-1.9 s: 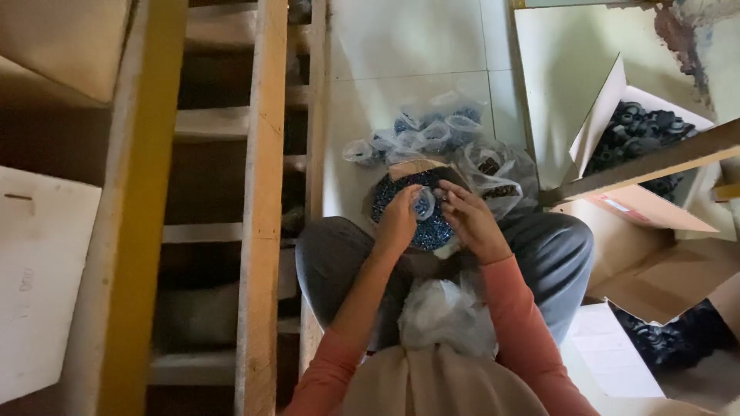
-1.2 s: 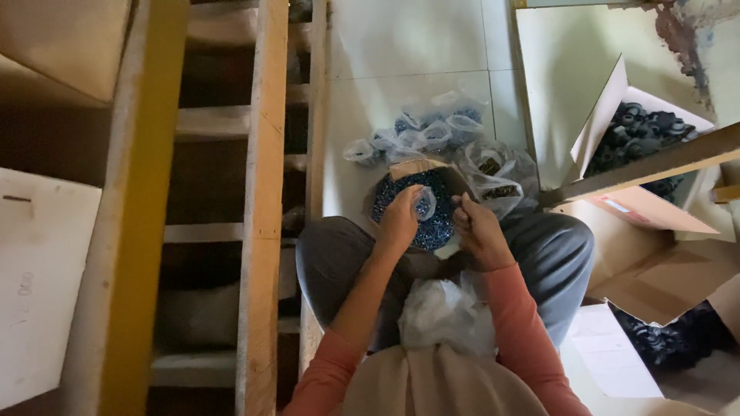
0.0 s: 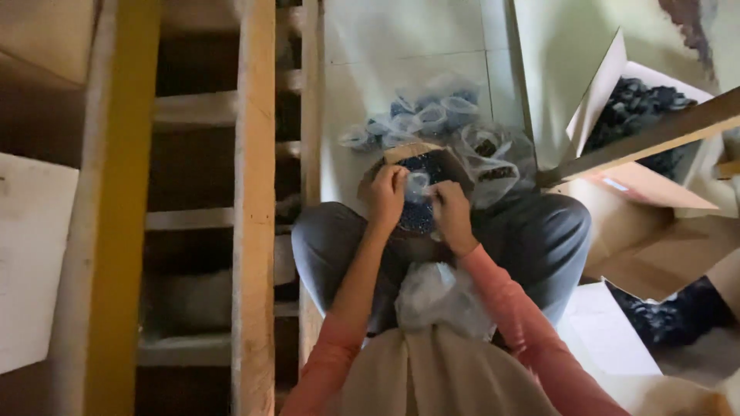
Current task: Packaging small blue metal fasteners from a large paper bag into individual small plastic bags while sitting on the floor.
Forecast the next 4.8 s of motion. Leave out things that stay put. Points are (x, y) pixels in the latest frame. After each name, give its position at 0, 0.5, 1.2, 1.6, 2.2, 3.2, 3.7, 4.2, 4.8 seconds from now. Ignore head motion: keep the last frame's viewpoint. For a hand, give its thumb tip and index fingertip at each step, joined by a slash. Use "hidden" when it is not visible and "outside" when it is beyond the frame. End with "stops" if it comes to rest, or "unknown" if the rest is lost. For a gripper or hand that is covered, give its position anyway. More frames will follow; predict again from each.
small clear bag of blue fasteners: (417, 188) (476, 154) (497, 125) (509, 113) stops
large brown paper bag of blue fasteners: (415, 193) (415, 193) (415, 193) (429, 190) (414, 189) (416, 176) (419, 183) stops
left hand: (401, 167)/(405, 171) (474, 126)/(483, 121) (474, 124)/(475, 116) (412, 193)/(391, 170) (442, 190)/(449, 170) (431, 224)/(437, 201) (445, 259)/(446, 239) (433, 238)/(431, 235) (450, 240)/(455, 242)
right hand: (434, 196)/(430, 192) (494, 147)/(496, 154) (513, 126)/(517, 114) (477, 210)/(494, 185) (446, 193)/(449, 171) (443, 223)/(440, 200) (460, 256)/(464, 238) (473, 262)/(468, 255) (463, 248)/(464, 241)

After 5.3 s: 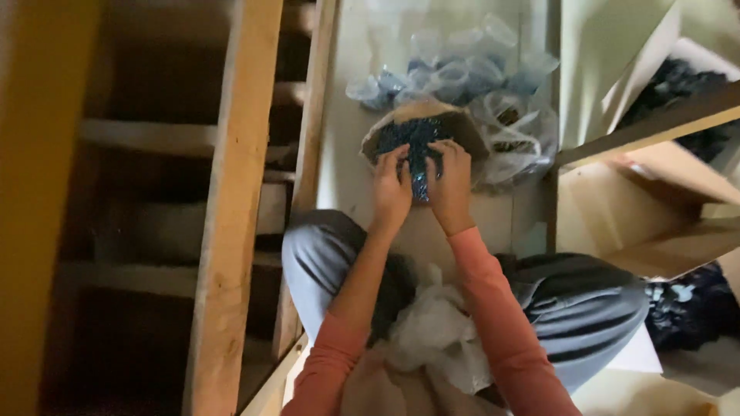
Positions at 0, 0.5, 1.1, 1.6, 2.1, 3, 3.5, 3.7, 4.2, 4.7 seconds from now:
large brown paper bag of blue fasteners: (421, 148) (421, 148) (421, 148) (421, 148) (424, 146) (446, 215) (441, 208) stops
bunch of small filled plastic bags: (434, 74) (434, 74) (434, 74) (434, 74) (434, 74) (434, 74) (434, 74) (443, 67) (431, 90) (408, 142)
left hand: (403, 165)/(405, 148) (350, 206)/(354, 211) (353, 201)/(348, 200) (408, 166)/(402, 159) (381, 164)/(359, 138) (405, 224)/(396, 206) (432, 105)/(389, 57) (436, 109)/(417, 42) (419, 107)/(416, 101) (406, 158)/(400, 145)
right hand: (427, 158)/(430, 147) (399, 220)/(397, 213) (405, 230)/(404, 221) (440, 174)/(441, 169) (470, 161)/(474, 142) (485, 226)/(483, 217) (468, 105)/(520, 61) (459, 94)/(495, 28) (454, 112)/(450, 89) (440, 157)/(427, 140)

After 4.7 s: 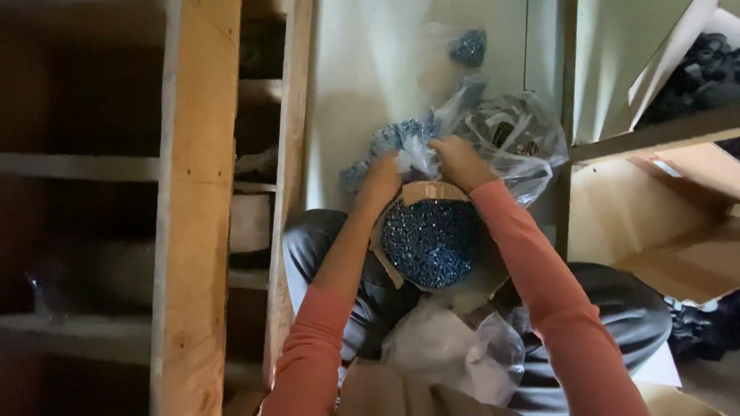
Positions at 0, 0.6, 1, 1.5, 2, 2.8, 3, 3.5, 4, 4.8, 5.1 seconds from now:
small clear bag of blue fasteners: (466, 47) (463, 39) (450, 46) (422, 97) hidden hidden hidden hidden hidden hidden hidden
large clear bag of empty pouches: (451, 349) (451, 349) (451, 349) (451, 349) (451, 349) (462, 363) (466, 366) (445, 365) (446, 375) stops
small clear plastic pouch: hidden hidden hidden hidden hidden hidden (455, 362) (421, 302) (446, 279) (415, 227) (427, 224)
left hand: (404, 168)/(397, 151) (420, 74)/(405, 35) (424, 76)/(425, 77) (394, 124)/(393, 125) (427, 251)/(438, 240) (432, 371)/(433, 357) (440, 379)/(434, 376) (376, 321)/(370, 322) (431, 314)/(434, 311) (420, 254)/(426, 242) (428, 220)/(430, 209)
right hand: (441, 163)/(427, 143) (458, 64)/(473, 26) (447, 73)/(444, 57) (415, 122)/(402, 111) (509, 275)/(502, 258) (459, 376)/(466, 370) (469, 374)/(478, 367) (493, 329)/(499, 321) (451, 320)/(453, 318) (444, 241)/(445, 213) (424, 246)/(428, 225)

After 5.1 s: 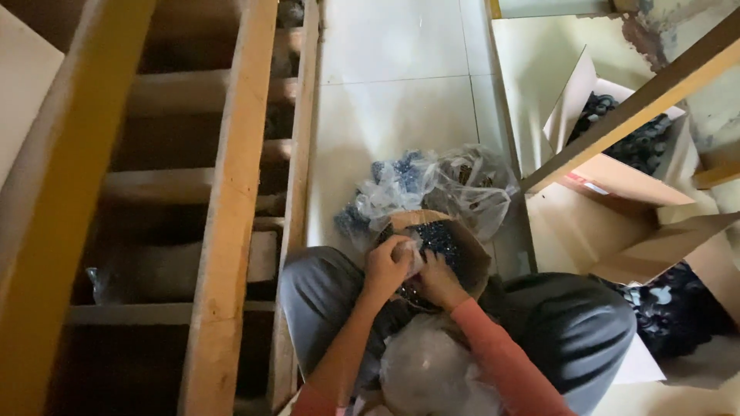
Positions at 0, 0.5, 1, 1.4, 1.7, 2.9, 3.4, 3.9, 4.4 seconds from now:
left hand: (408, 246)/(410, 239) (396, 251)/(405, 241) (395, 235)/(393, 223) (396, 238)/(396, 246) (403, 240)/(412, 235) (407, 247)/(418, 236) stops
right hand: (412, 284)/(414, 265) (411, 296)/(414, 266) (435, 267)/(430, 263) (461, 257)/(456, 255) (452, 259)/(443, 250) (454, 259)/(447, 255) (458, 258)/(450, 253) (428, 246)/(424, 232) (454, 257)/(452, 254)

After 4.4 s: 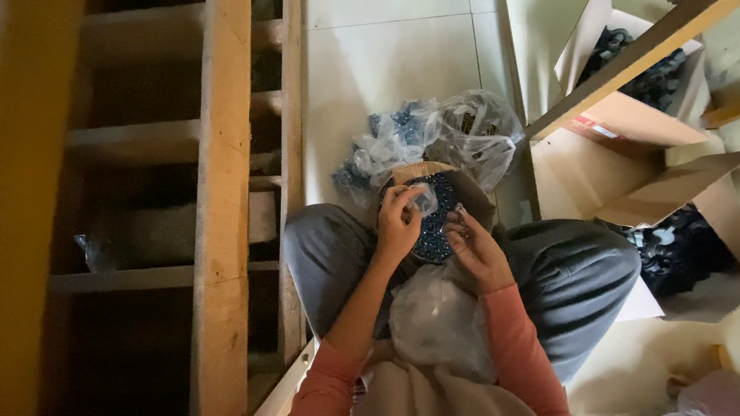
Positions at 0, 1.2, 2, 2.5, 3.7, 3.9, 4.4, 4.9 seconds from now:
small clear plastic pouch: (423, 200) (423, 200) (423, 200) (420, 202) (424, 219) (416, 218) (428, 221) (427, 218)
left hand: (411, 205)/(424, 192) (411, 206)/(424, 192) (412, 205)/(424, 190) (411, 205)/(421, 191) (421, 219)/(427, 196) (416, 209)/(419, 194) (423, 207)/(423, 202) (428, 203)/(430, 200)
right hand: (459, 211)/(456, 208) (457, 201)/(445, 194) (474, 202)/(463, 214) (421, 197)/(423, 187) (439, 216)/(437, 229) (438, 224)/(429, 222) (449, 219)/(444, 219) (436, 215)/(433, 206)

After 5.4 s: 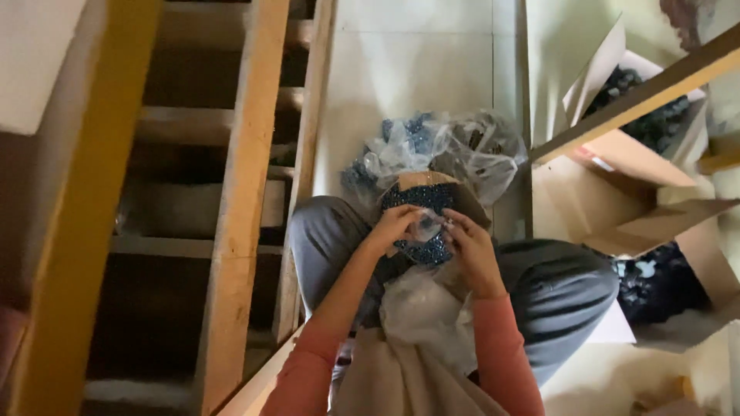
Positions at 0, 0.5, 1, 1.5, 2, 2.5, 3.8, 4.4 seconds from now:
left hand: (424, 213)/(426, 212) (426, 212)/(431, 212) (433, 213)/(437, 212) (408, 213)/(412, 195) (409, 210)/(406, 187) (411, 212)/(423, 208) (430, 225)/(428, 224) (425, 221)/(426, 223)
right hand: (450, 228)/(446, 214) (438, 220)/(438, 210) (440, 226)/(443, 213) (450, 231)/(444, 222) (445, 194)/(442, 191) (457, 219)/(451, 209) (455, 209)/(458, 196) (462, 213)/(470, 208)

